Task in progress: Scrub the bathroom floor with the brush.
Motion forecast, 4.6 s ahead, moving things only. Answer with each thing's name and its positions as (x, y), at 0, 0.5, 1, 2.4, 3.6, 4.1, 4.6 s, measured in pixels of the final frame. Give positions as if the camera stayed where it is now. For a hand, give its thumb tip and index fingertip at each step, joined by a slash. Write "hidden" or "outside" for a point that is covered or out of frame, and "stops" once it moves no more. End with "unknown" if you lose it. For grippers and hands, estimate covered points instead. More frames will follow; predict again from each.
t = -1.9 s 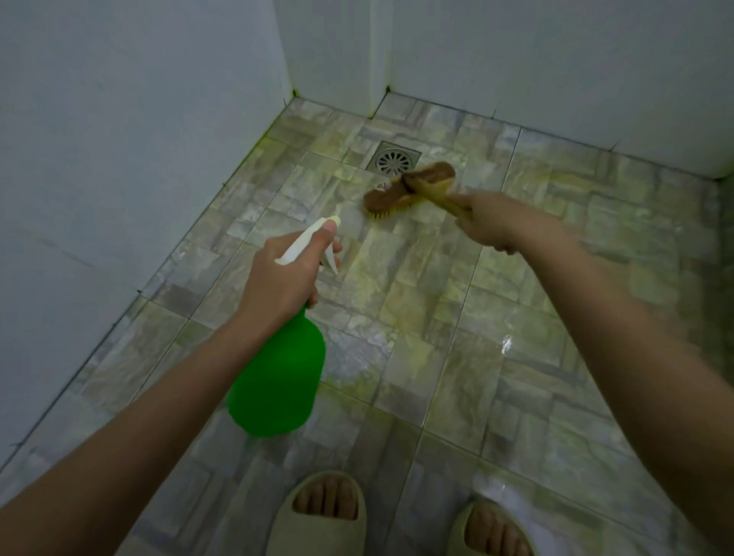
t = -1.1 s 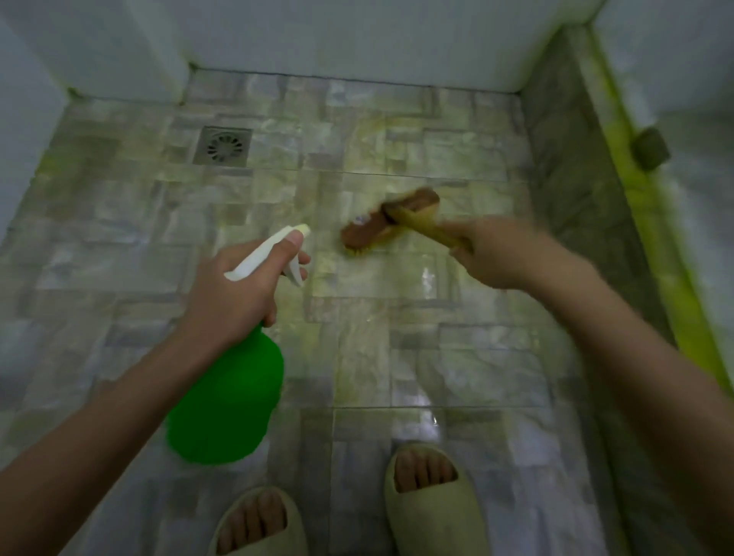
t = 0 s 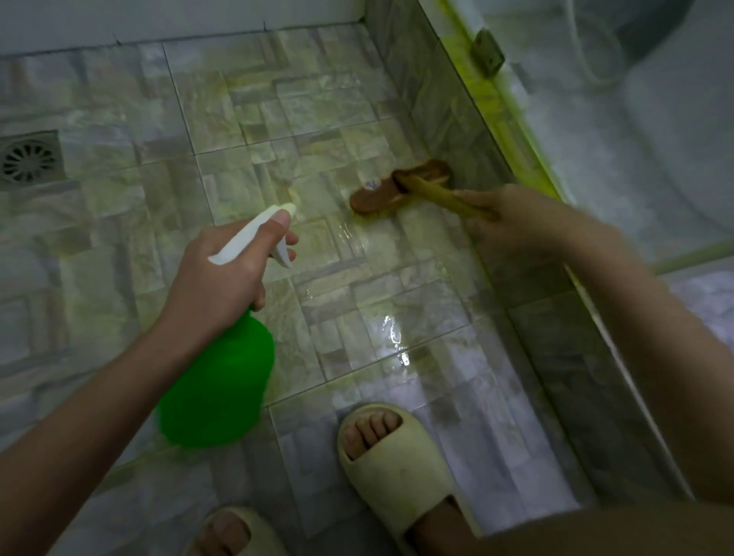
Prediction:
green spray bottle with white trigger: (220, 367) (111, 412) outside outside outside outside outside
wooden scrub brush with handle: (405, 187) (318, 218) (85, 251) (38, 467) (144, 450) (48, 452) (41, 423)
left hand: (282, 202)/(304, 230) (128, 203)/(160, 208) outside outside outside outside outside
right hand: (466, 217)/(438, 190) (385, 227)/(354, 208) (166, 244)/(146, 232) (163, 481)/(116, 432) (254, 486)/(214, 437) (178, 466)/(128, 433) (158, 434)/(104, 403)

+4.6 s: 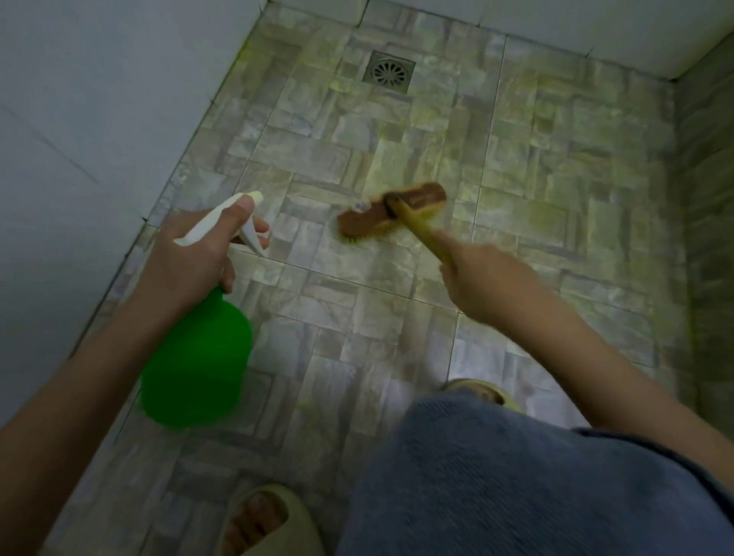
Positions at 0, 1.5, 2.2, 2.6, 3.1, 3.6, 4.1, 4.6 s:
green spray bottle with white trigger: (200, 350) (78, 399) (14, 425) (60, 398) (96, 345) (132, 269) (166, 244) (169, 238)
wooden scrub brush with handle: (396, 210) (211, 204) (189, 231) (187, 157) (233, 74) (236, 59) (307, 45) (328, 39)
left hand: (249, 194)/(271, 209) (41, 226)/(84, 237) outside/(17, 244) (16, 210)/(70, 228) (53, 172)/(108, 197) (99, 95)/(142, 119) (148, 75)/(187, 104) (146, 83)/(188, 104)
right hand: (450, 260)/(427, 223) (286, 238)/(236, 201) (277, 248)/(240, 221) (284, 158)/(255, 133) (307, 103)/(294, 80) (317, 79)/(296, 55) (374, 35)/(351, 25) (395, 16)/(374, 10)

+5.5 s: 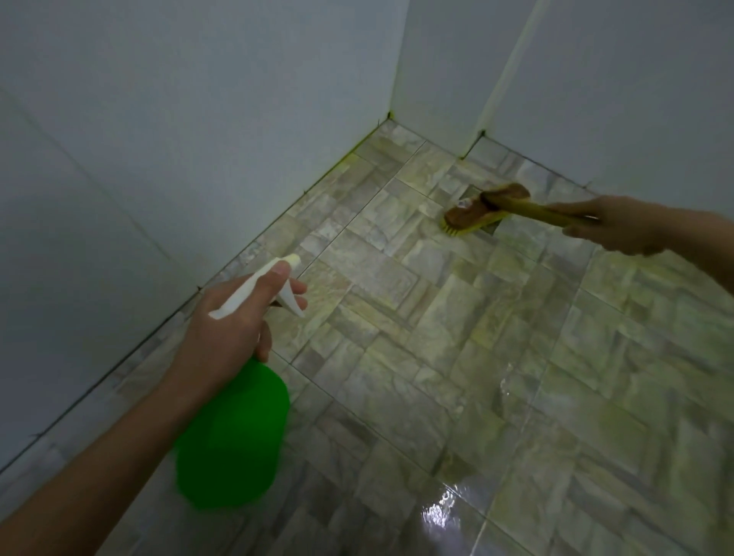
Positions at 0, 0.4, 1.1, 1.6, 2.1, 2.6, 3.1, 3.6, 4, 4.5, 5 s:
green spray bottle with white trigger: (235, 422) (222, 473) (133, 545) outside outside outside outside outside (199, 520) (253, 509) (316, 409)
wooden scrub brush with handle: (490, 207) (408, 200) (303, 250) (281, 349) (218, 430) (203, 386) (322, 367) (404, 415) (418, 397) (491, 404) (486, 279)
left hand: (278, 257)/(305, 295) (276, 306)/(301, 317) (187, 340)/(222, 364) (61, 408)/(117, 407) outside/(63, 484) (70, 483)/(123, 485) (180, 416)/(202, 449) (269, 376)/(287, 383) (317, 350)/(333, 377) (377, 356)/(384, 384) (451, 290)/(444, 321)
right hand: (562, 227)/(544, 206) (465, 215)/(451, 203) (358, 262)/(337, 242) (351, 339)/(343, 325) (281, 407)/(208, 397) (295, 394)/(238, 371) (392, 401)/(356, 365) (477, 483)/(429, 419) (480, 467)/(445, 404) (542, 463)/(506, 405) (536, 349)/(527, 306)

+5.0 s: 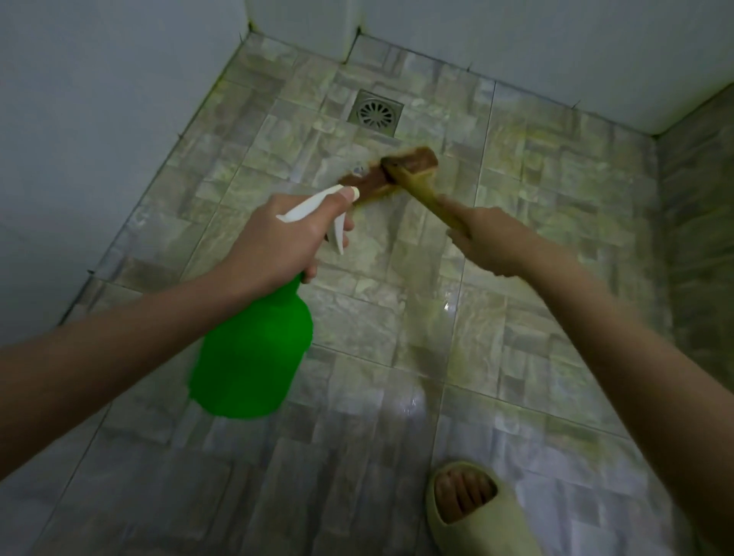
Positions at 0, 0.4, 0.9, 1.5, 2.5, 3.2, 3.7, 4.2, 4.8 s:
green spray bottle with white trigger: (255, 338) (262, 295) (283, 345) (387, 454) (289, 438) (295, 469) (410, 475) (434, 483) (475, 470)
wooden scrub brush with handle: (392, 174) (387, 130) (461, 210) (564, 407) (447, 251) (520, 416) (580, 372) (659, 348) (701, 421)
left hand: (351, 181)/(357, 219) (334, 153)/(348, 190) (378, 192)/(384, 225) (531, 302)/(501, 326) (398, 258)/(399, 288) (404, 299)/(401, 329) (561, 344)/(503, 367) (584, 375)/(541, 407) (624, 348)/(569, 377)
right hand: (451, 226)/(435, 190) (436, 173)/(424, 141) (524, 226)/(517, 227) (635, 461)/(578, 402) (496, 317)/(474, 264) (599, 523)/(583, 436) (629, 471)/(642, 396) (695, 441)/(695, 384) outside/(731, 421)

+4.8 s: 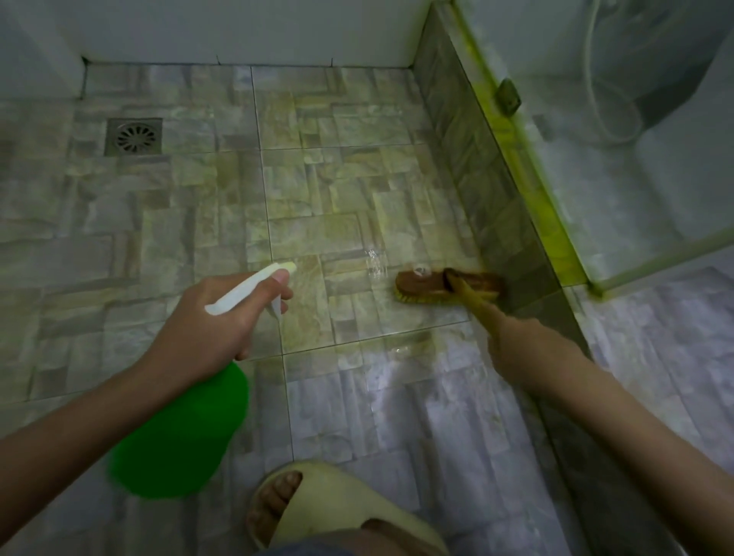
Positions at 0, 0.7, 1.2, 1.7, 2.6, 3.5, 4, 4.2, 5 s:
green spray bottle with white trigger: (183, 422) (200, 360) (229, 270) (228, 202) (219, 207) (198, 189) (158, 202) (141, 203) (89, 250)
wooden scrub brush with handle: (452, 285) (422, 165) (413, 141) (394, 132) (381, 82) (358, 65) (302, 100) (308, 57) (269, 96)
left hand: (283, 265)/(290, 304) (280, 212)/(291, 256) (270, 134)/(289, 169) (280, 43)/(299, 89) (251, 67)/(270, 96) (209, 54)/(239, 97) (157, 57)/(194, 101) (134, 50)/(166, 82) (75, 69)/(112, 96)
right hand: (498, 337)/(466, 276) (457, 212)/(433, 166) (442, 181)/(420, 133) (422, 160)/(399, 118) (402, 132)/(387, 80) (386, 86)/(382, 81) (338, 105)/(329, 100) (339, 88)/(319, 61) (305, 114)/(285, 91)

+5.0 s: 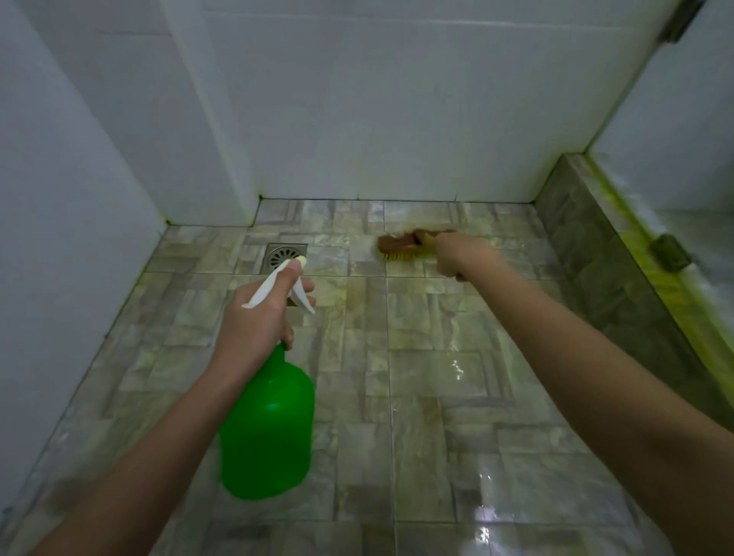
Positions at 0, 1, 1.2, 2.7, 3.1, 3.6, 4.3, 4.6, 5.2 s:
green spray bottle with white trigger: (268, 415) (222, 459) (209, 470) outside (229, 555) (259, 549) (298, 514) (304, 504) (335, 481)
wooden scrub brush with handle: (415, 243) (346, 296) (353, 314) (375, 279) (375, 266) (458, 355) (485, 366) (447, 325) (493, 346)
left hand: (293, 252)/(318, 276) (255, 294)/(275, 318) (239, 296)/(260, 316) (304, 373)/(299, 421) (314, 369)/(309, 419) (346, 371)/(343, 418) (381, 357)/(383, 386) (373, 344)/(380, 375) (410, 337)/(413, 366)
right hand: (449, 262)/(429, 237) (395, 320)/(349, 284) (409, 340)/(356, 299) (410, 321)/(413, 314) (399, 301)/(401, 300) (512, 396)/(543, 424) (549, 410)/(577, 439) (491, 363)/(513, 384) (547, 401)/(561, 427)

